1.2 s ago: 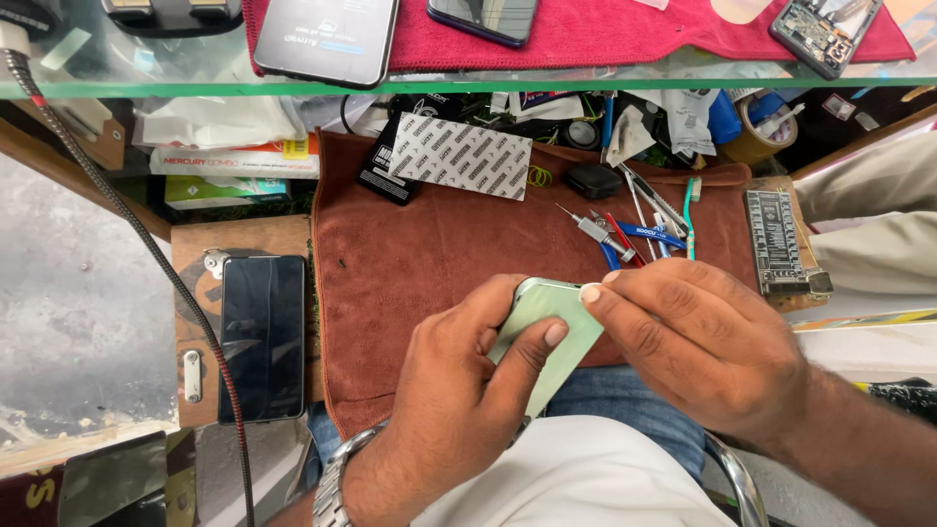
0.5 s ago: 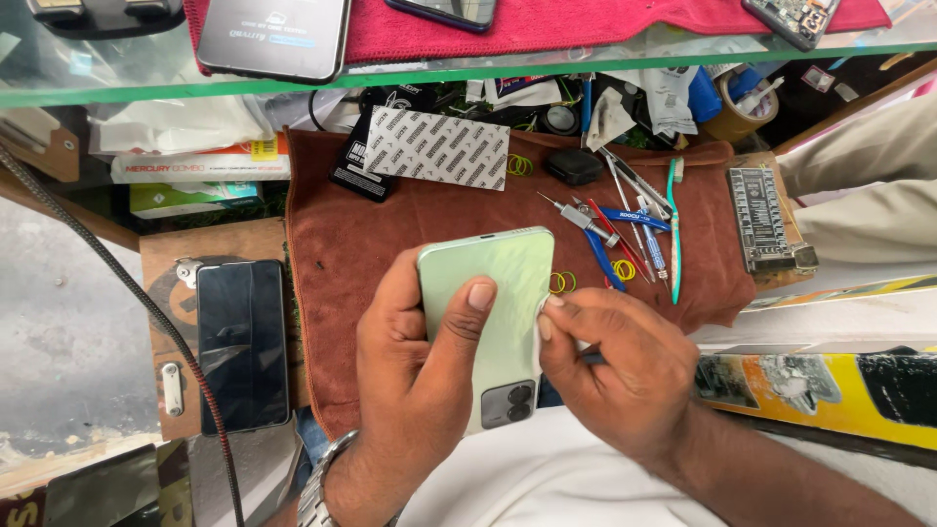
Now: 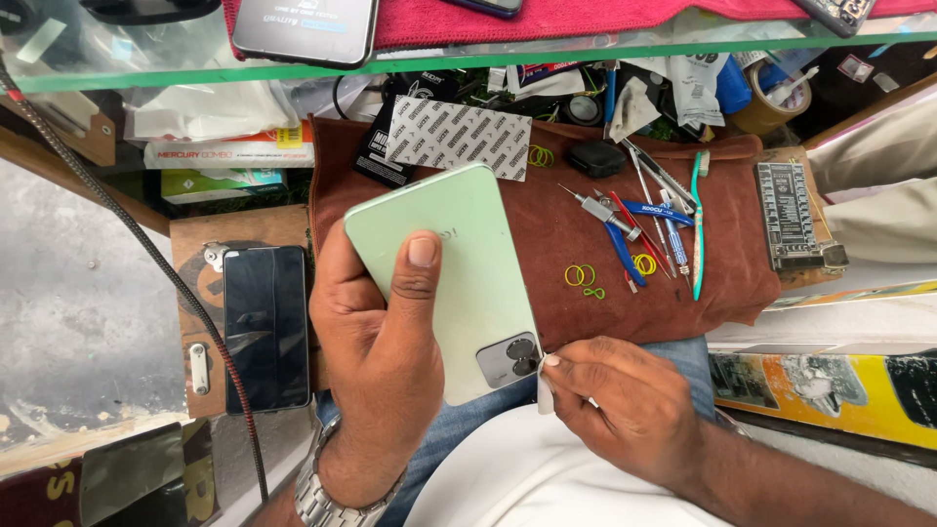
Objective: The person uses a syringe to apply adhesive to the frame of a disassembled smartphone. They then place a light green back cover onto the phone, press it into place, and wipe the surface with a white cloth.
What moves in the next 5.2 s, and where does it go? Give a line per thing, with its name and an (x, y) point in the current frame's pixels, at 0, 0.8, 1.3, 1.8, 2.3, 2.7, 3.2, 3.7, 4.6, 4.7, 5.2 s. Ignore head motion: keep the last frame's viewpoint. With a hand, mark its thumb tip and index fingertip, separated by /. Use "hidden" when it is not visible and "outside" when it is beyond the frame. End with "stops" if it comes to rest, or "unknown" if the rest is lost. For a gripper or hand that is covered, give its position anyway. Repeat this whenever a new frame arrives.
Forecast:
light green smartphone: (454, 285) (538, 330) (540, 321) (535, 322) (486, 316) (484, 302) (515, 321) (557, 348) (538, 321) (551, 352) (493, 279)
small white cloth: (545, 386) (551, 284) (549, 288) (546, 303) (574, 249) (539, 186) stops
yellow rubber band: (574, 275) (574, 275) (574, 275) (574, 275) (574, 275) (574, 275) (569, 278) (563, 282) (627, 275) (562, 280) (475, 217)
left hand: (424, 245)/(427, 238) (555, 311)/(549, 294) (550, 323)/(539, 314) (544, 332)/(537, 327) (501, 262)/(497, 258) (471, 239)/(484, 236) (513, 267)/(517, 268) (553, 317)/(542, 263) (536, 299)/(521, 280) (552, 331)/(538, 308) (462, 240)/(445, 207)
right hand: (549, 370)/(556, 362) (561, 301)/(551, 283) (559, 315)/(540, 290) (561, 332)/(536, 303) (591, 237)/(584, 210) (574, 285)/(567, 273) (583, 278)/(585, 266) (580, 276)/(581, 266) (621, 323)/(568, 202) (569, 387)/(529, 259) (552, 324)/(519, 295)

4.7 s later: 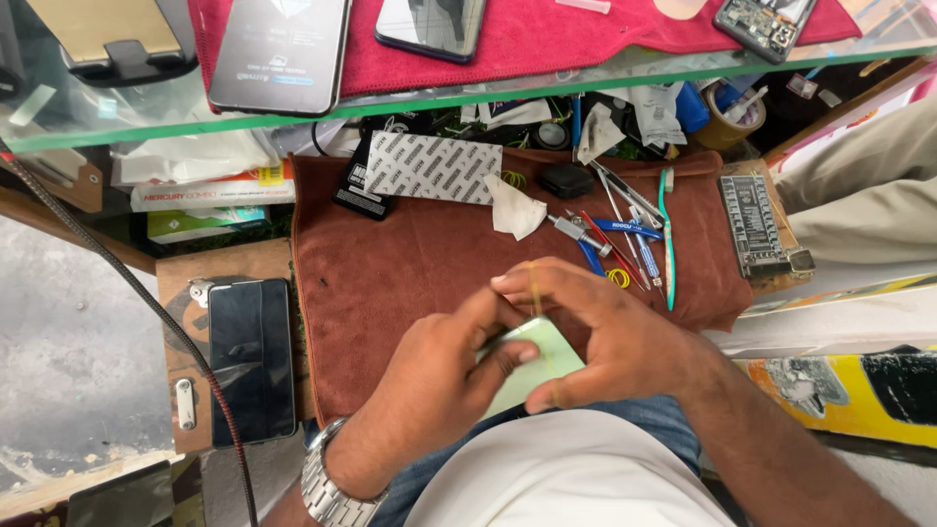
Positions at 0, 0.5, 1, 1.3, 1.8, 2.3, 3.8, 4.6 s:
light green smartphone: (527, 366) (474, 300) (532, 326) (532, 327) (481, 307) (497, 314) (485, 394) (466, 322)
yellow rubber band: (536, 297) (453, 242) (505, 377) (492, 374) (471, 369) hidden (428, 421) (491, 384)
yellow-green rubber band: (563, 293) (563, 293) (563, 293) (563, 293) (563, 293) (568, 282) (515, 327) (465, 264)
left hand: (527, 346)/(513, 325) (442, 264)/(425, 234) (511, 293)/(534, 293) (519, 294)/(526, 292) (474, 268)/(483, 264) (501, 285)/(496, 261) (521, 387)/(513, 366) (444, 267)/(448, 257)
right hand: (546, 398)/(504, 279) (531, 340)/(501, 314) (544, 296)/(538, 260) (556, 284)/(537, 268) (589, 227)/(575, 215) (568, 281)/(569, 273) (540, 329)/(491, 336) (531, 217)/(541, 213)

